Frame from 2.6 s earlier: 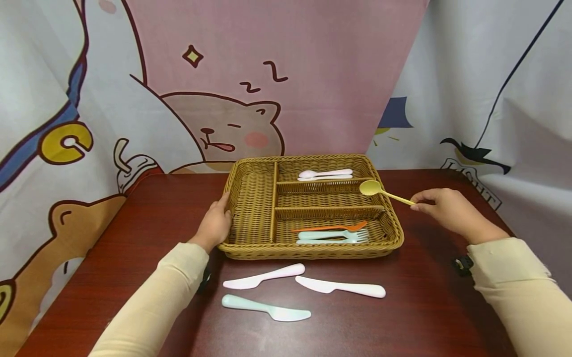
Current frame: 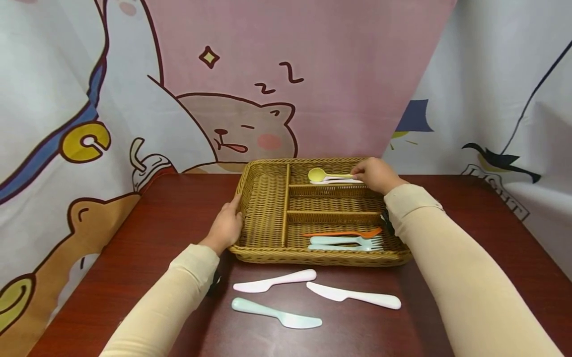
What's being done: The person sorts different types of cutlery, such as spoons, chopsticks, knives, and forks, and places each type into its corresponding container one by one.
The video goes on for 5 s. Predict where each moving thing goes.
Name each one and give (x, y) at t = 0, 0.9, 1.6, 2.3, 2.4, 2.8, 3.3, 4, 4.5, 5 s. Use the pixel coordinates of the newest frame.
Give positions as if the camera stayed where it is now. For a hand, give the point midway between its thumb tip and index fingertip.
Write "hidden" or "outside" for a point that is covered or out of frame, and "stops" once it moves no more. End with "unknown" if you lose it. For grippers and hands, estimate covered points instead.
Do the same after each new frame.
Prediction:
yellow plastic spoon: (329, 177) (316, 181) stops
right hand: (359, 177) (355, 177) (350, 162) (350, 169) (350, 171) (345, 191) (344, 221) (353, 267) (360, 289) (366, 293)

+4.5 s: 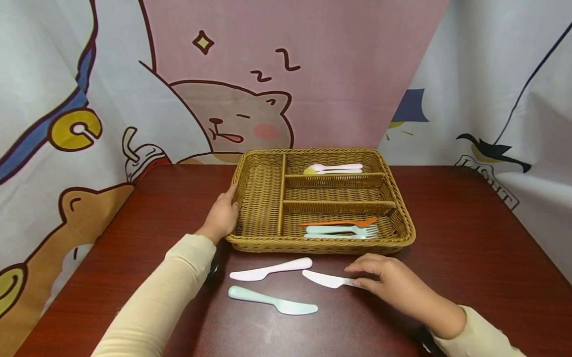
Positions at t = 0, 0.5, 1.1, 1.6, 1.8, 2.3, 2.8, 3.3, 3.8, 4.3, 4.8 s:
white plastic knife: (346, 282) (347, 281) (347, 281) (347, 282) (347, 282) (348, 285) (336, 270) (317, 238) (298, 210) (282, 186) (268, 170)
right hand: (356, 277) (361, 281) (369, 287) (370, 289) (370, 290) (372, 292) (359, 277) (339, 251) (315, 229) (293, 207) (275, 190)

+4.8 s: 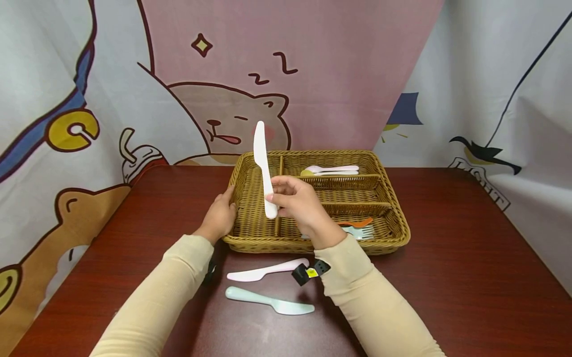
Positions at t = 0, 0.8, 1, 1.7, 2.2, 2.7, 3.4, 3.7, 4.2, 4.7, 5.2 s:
white plastic knife: (265, 171) (248, 173) (247, 177) (247, 188) (247, 195) (244, 200) (247, 205) stops
right hand: (272, 190) (252, 187) (250, 189) (249, 197) (250, 201) (249, 204) (249, 199) (245, 197) (245, 201) (244, 214) (246, 229)

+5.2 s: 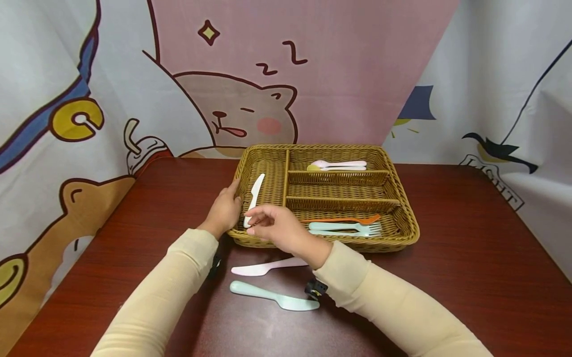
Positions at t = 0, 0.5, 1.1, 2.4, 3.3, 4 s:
right hand: (251, 225) (260, 243) (271, 264) (292, 268) (294, 272) (294, 274)

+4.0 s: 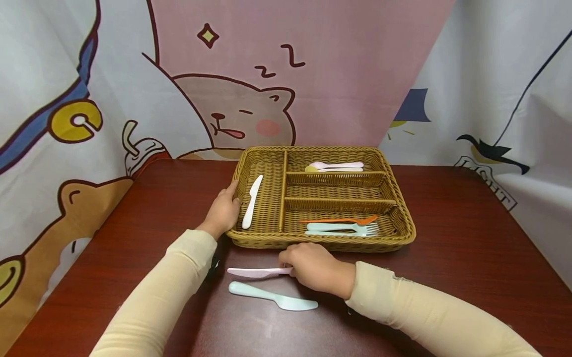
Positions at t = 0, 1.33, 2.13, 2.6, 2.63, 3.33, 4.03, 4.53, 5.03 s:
pale pink plastic knife: (272, 271) (254, 218) (255, 186) (255, 177) (255, 177) (248, 182) (250, 189) (250, 193) (245, 202)
right hand: (292, 273) (267, 234) (261, 201) (259, 189) (259, 188) (251, 191) (252, 197) (251, 201) (251, 206)

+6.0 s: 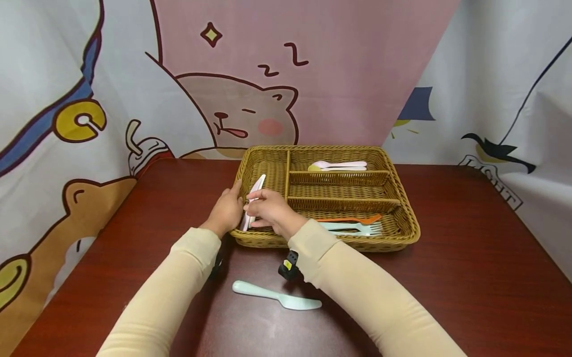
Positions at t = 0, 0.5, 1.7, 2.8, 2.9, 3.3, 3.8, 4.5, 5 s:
right hand: (252, 203) (257, 215) (273, 262) (281, 288) (281, 290) (282, 295) (283, 297) (282, 302) (283, 304)

